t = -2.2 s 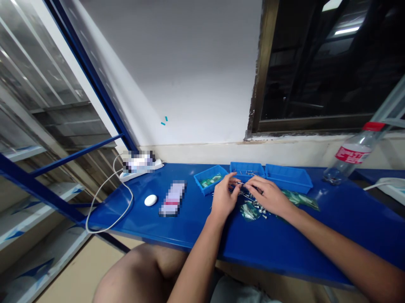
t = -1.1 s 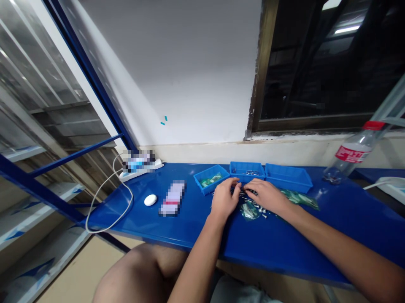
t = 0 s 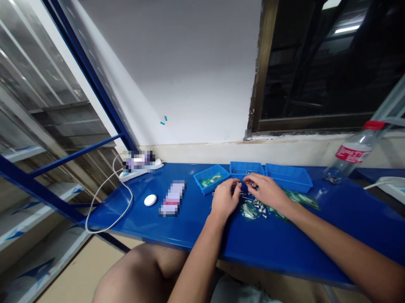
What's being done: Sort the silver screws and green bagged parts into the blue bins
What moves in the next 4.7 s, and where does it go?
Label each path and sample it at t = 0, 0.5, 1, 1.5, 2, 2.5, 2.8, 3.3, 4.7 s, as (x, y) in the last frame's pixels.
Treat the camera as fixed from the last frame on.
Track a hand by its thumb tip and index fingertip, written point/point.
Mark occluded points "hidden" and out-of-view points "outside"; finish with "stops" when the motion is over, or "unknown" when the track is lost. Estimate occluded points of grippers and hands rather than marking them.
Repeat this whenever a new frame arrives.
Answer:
left hand: (241, 185)/(243, 182) (242, 189)/(246, 182) (244, 186)/(242, 176) (238, 188)/(238, 173) (242, 191)/(244, 175) (239, 189)/(240, 175) (239, 190)/(242, 178) (247, 189)/(245, 180) (243, 185)/(237, 172)

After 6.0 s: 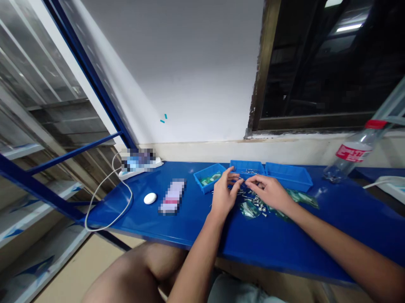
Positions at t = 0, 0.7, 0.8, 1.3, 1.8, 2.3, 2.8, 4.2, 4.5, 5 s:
left hand: (241, 182)/(236, 169) (237, 180)/(237, 170) (237, 180)/(236, 170) (237, 180)/(237, 171) (237, 180)/(237, 172) (248, 188)/(247, 182) (241, 189)/(240, 184) (246, 186)/(241, 174) (246, 187)/(238, 170) (242, 190)/(241, 171)
right hand: (247, 183)/(245, 185) (239, 203)/(231, 200) (239, 203)/(230, 202) (243, 197)/(236, 198) (245, 188)/(237, 185) (249, 186)/(245, 187) (245, 188)/(243, 183) (251, 186)/(247, 180) (248, 186)/(243, 184) (248, 186)/(246, 188)

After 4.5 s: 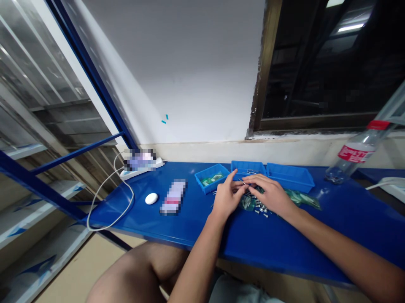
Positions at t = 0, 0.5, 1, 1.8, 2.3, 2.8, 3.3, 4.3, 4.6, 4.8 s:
left hand: (247, 188)/(240, 170) (243, 190)/(242, 172) (240, 184)/(241, 176) (241, 187)/(243, 185) (241, 186)/(244, 184) (246, 185)/(249, 185) (246, 185)/(250, 188) (246, 187)/(248, 187) (244, 190)/(247, 184) (243, 191)/(246, 184)

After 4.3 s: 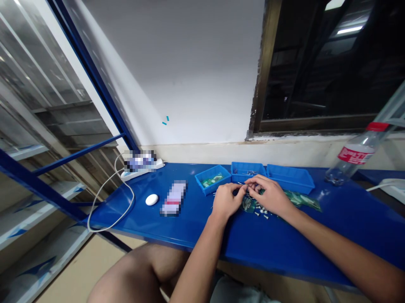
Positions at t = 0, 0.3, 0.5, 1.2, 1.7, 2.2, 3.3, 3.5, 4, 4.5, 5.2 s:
silver screw: (246, 186) (244, 187) (243, 187) (246, 189) (273, 174) (255, 173) hidden hidden hidden hidden hidden
left hand: (246, 188)/(248, 188) (244, 191)/(247, 186) (244, 192)/(247, 185) (243, 191)/(246, 183) (244, 194)/(244, 187) (236, 192)/(242, 190) (245, 186)/(243, 177) (249, 186)/(245, 178) (242, 190)/(239, 173) (241, 191)/(244, 179) (248, 190)/(246, 177)
right hand: (250, 188)/(246, 187) (249, 188)/(245, 188) (247, 188)/(246, 186) (249, 191)/(245, 190) (275, 175)/(273, 175) (264, 178)/(260, 178) (250, 189)/(243, 183) (251, 188)/(246, 186) stops

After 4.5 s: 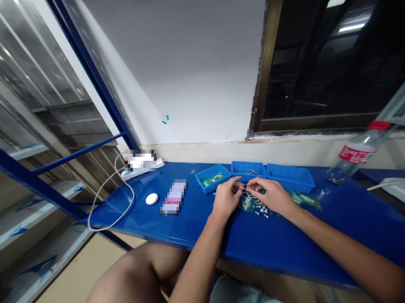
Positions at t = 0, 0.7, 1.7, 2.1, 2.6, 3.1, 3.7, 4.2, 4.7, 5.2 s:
silver screw: (244, 186) (247, 187) (247, 183) (251, 175) (259, 167) hidden hidden hidden hidden hidden
silver screw: hidden hidden hidden hidden hidden (242, 187) (245, 184) (250, 181) (247, 187) (246, 187)
left hand: (241, 191)/(244, 178) (248, 189)/(246, 176) (245, 185)/(241, 173) (245, 191)/(246, 186) (242, 194)/(245, 191) (241, 193)/(245, 190) (244, 187)/(245, 181) (250, 185)/(248, 181) (248, 190)/(245, 186) (247, 191)/(242, 184)
right hand: (249, 189)/(249, 188) (250, 190)/(246, 188) (248, 188)/(248, 190) (254, 179)/(253, 181) (262, 172)/(264, 176) (252, 188)/(251, 189) (252, 186)/(248, 187) (255, 188)/(252, 183) (251, 190)/(248, 189) (250, 186)/(249, 190)

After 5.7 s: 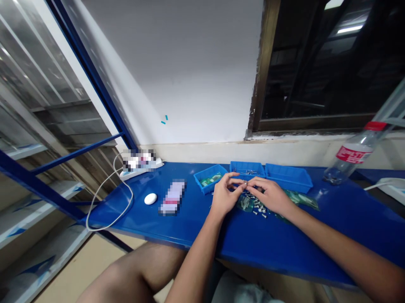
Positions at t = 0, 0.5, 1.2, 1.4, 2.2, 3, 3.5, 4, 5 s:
silver screw: (246, 183) (249, 174) hidden hidden hidden hidden hidden hidden hidden
left hand: (246, 186)/(241, 176) (242, 185)/(240, 174) (240, 184)/(242, 180) (240, 184)/(242, 181) (239, 185)/(242, 183) (245, 186)/(247, 186) (247, 186)/(249, 186) (241, 191)/(244, 186) (241, 190)/(243, 183)
right hand: (248, 187)/(247, 192) (249, 182)/(246, 185) (250, 192)/(247, 193) (250, 192)/(247, 193) (249, 189)/(242, 189) (249, 187)/(241, 184) (249, 187)/(245, 186) (245, 189)/(245, 188) (247, 187)/(245, 183)

